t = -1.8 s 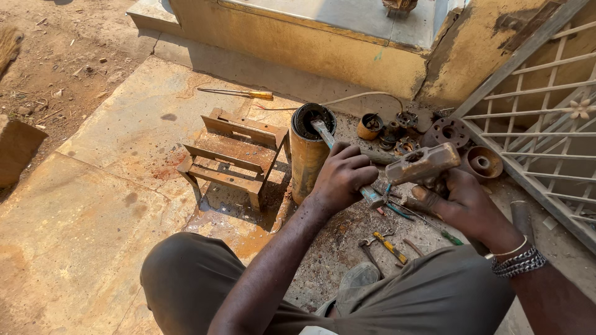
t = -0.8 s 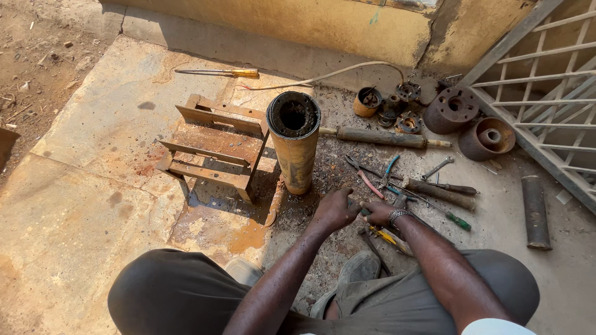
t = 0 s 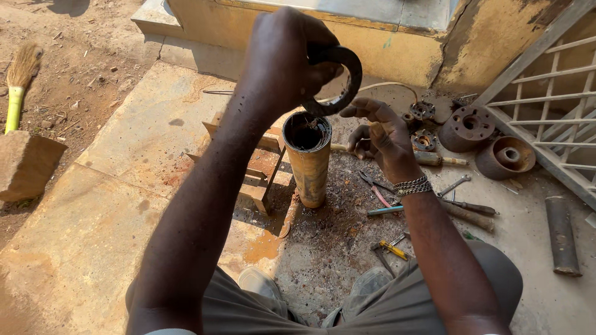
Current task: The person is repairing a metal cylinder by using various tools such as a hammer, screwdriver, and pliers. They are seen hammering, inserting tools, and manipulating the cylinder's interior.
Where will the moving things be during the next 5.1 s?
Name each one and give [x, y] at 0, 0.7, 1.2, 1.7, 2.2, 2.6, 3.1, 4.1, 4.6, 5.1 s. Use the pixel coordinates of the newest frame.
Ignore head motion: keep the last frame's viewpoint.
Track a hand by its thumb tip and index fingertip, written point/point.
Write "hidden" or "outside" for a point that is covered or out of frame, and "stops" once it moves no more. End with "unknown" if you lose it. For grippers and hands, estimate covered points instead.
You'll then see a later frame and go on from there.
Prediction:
yellow metal cylinder: [309, 163] [309, 163] [310, 169] [298, 166] [289, 165] [310, 163] [315, 166] [317, 173] [326, 167] [322, 168]
black ring: [331, 81] [365, 111] stops
pink-handled pliers: [375, 188] [375, 188] [375, 188] [375, 188] [375, 183] [388, 163] [426, 109] [322, 132] [352, 148] [333, 130]
left hand: [330, 67]/[328, 52] [289, 129]/[286, 123] [333, 144]/[310, 124] [318, 151]/[310, 144] [324, 140]/[300, 113] [305, 131]/[297, 104] [310, 147]/[296, 120] [324, 169]/[304, 129] [326, 165]/[293, 114] [323, 166]/[288, 116]
right hand: [378, 129]/[358, 108] [431, 160]/[430, 154] [546, 149]/[539, 146] [404, 245]/[407, 234] [374, 196]/[382, 184] [384, 158]/[387, 158] [421, 159]/[428, 145] [370, 139]/[359, 117] [385, 169]/[376, 152] [374, 142]/[372, 115]

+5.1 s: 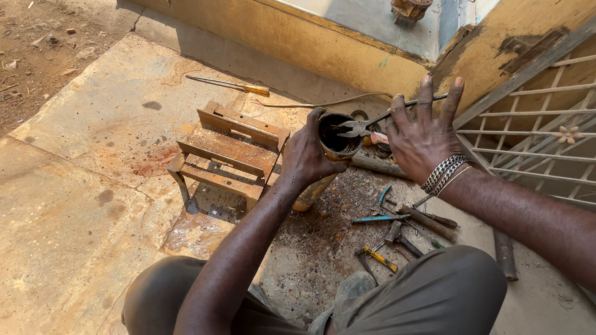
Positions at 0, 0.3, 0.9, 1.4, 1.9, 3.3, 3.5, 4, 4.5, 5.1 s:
yellow metal cylinder: [326, 166] [324, 166] [327, 164] [319, 165] [322, 168] [330, 155] [328, 158] [346, 165] [347, 166] [334, 167]
pink-handled pliers: [372, 128] [362, 130] [349, 186] [380, 136] [383, 145] [398, 144] [395, 134] [388, 150] [374, 156] [370, 170]
left hand: [348, 162]/[322, 108] [347, 163]/[320, 108] [350, 166]/[322, 108] [342, 170]/[334, 139] [336, 168]/[329, 139] [350, 162]/[329, 97] [350, 165]/[329, 105] [359, 187]/[340, 132] [360, 194]/[340, 135] [351, 179]/[327, 123]
right hand: [400, 144]/[398, 119] [389, 140]/[393, 118] [350, 195]/[349, 181] [408, 170]/[396, 142] [392, 178]/[390, 147] [407, 176]/[401, 152] [424, 161]/[409, 139] [431, 150]/[407, 145] [412, 151]/[382, 144] [420, 173]/[401, 161]

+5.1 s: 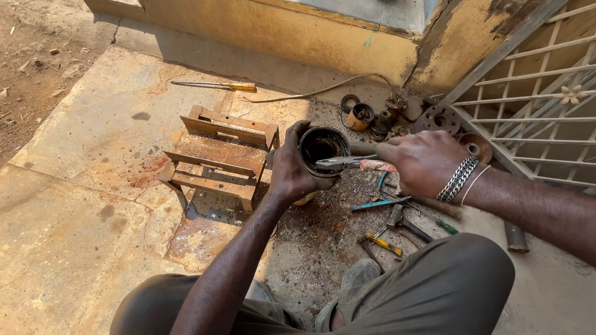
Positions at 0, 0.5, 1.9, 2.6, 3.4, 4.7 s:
yellow metal cylinder: [317, 166] [304, 165] [323, 122] [305, 159] [304, 164] [305, 159]
pink-handled pliers: [359, 163] [356, 148] [355, 194] stops
green-handled screwdriver: [435, 221] hidden [436, 224] [423, 123] [409, 152] [394, 141]
left hand: [336, 176]/[305, 120] [323, 169]/[301, 118] [341, 150]/[305, 97] [311, 112]/[303, 100] [294, 87]/[305, 108] [293, 85]/[303, 107]
right hand: [408, 163]/[388, 152] [373, 180]/[361, 155] [415, 219]/[421, 206] [457, 154]/[435, 142] [415, 164]/[389, 142] [418, 152]/[386, 134]

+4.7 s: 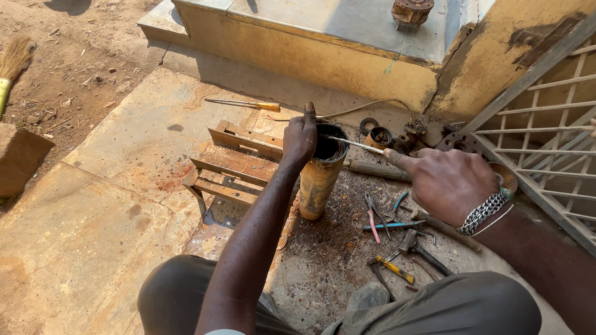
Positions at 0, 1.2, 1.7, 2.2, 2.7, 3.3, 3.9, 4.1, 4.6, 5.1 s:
green-handled screwdriver: [405, 159] [402, 156] [390, 148] [380, 154] [386, 161] [392, 152] [402, 163] [416, 161] [400, 165] [398, 168]
left hand: [311, 104]/[321, 125] [305, 99]/[320, 121] [309, 101]/[321, 124] [304, 98]/[320, 119] [330, 149]/[319, 137] [335, 138]/[331, 139] [327, 125]/[321, 131] [325, 129]/[320, 133] [330, 146]/[326, 134] [326, 143]/[324, 130]
right hand: [428, 169]/[397, 151] [428, 166]/[400, 149] [417, 157]/[386, 146] [396, 168]/[383, 148] [390, 172]/[386, 149] [398, 169]/[395, 147] [419, 177]/[403, 161] [424, 169]/[422, 168] [409, 176]/[388, 154] [410, 182]/[399, 169]

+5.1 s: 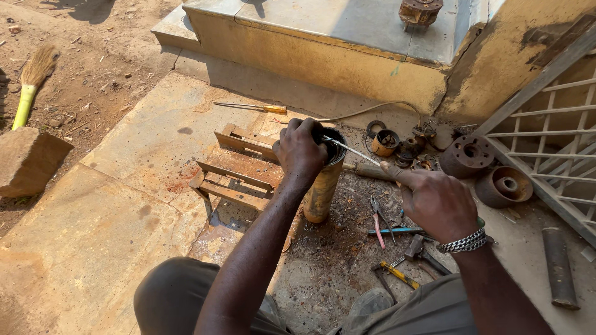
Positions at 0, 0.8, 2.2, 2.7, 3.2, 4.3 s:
green-handled screwdriver: [391, 171] [384, 159] [403, 155] [380, 154] [398, 143] [397, 137]
left hand: [321, 146]/[318, 133] [325, 147]/[321, 140] [305, 124]/[303, 127] [305, 127]/[306, 132] [323, 147]/[325, 134] [319, 158]/[319, 150]
right hand: [403, 186]/[393, 173] [393, 181]/[389, 161] [417, 158]/[389, 153] [400, 167]/[385, 154] [410, 155]/[401, 142] [402, 156]/[394, 140]

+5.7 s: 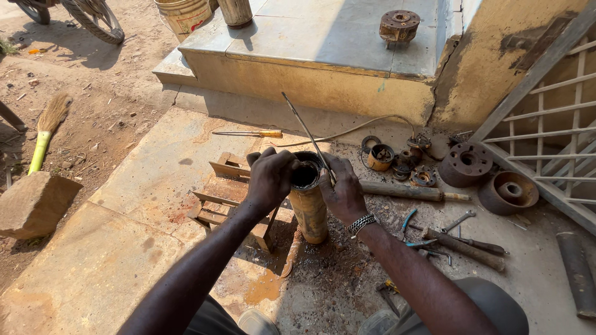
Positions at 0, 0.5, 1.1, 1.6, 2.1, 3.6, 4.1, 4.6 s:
yellow metal cylinder: [309, 200] [307, 200] [304, 196] [299, 202] [291, 206] [301, 205] [301, 209] [298, 201]
green-handled screwdriver: [319, 152] [317, 149] [334, 164] [376, 177] [380, 186] [385, 173] [412, 240] [408, 237]
left hand: [291, 157]/[289, 163] [291, 175]/[270, 159] [288, 160]/[309, 147] [319, 189]/[277, 148] [292, 202]/[304, 150] [301, 171]/[294, 160] [298, 173]/[297, 165] [284, 142]/[287, 147]
right hand: [319, 171]/[323, 155] [320, 170]/[314, 170] [332, 182]/[319, 177] [394, 188]/[377, 176] [378, 191]/[367, 181] [396, 190]/[393, 177] [415, 244]/[414, 238] [406, 243]/[401, 239]

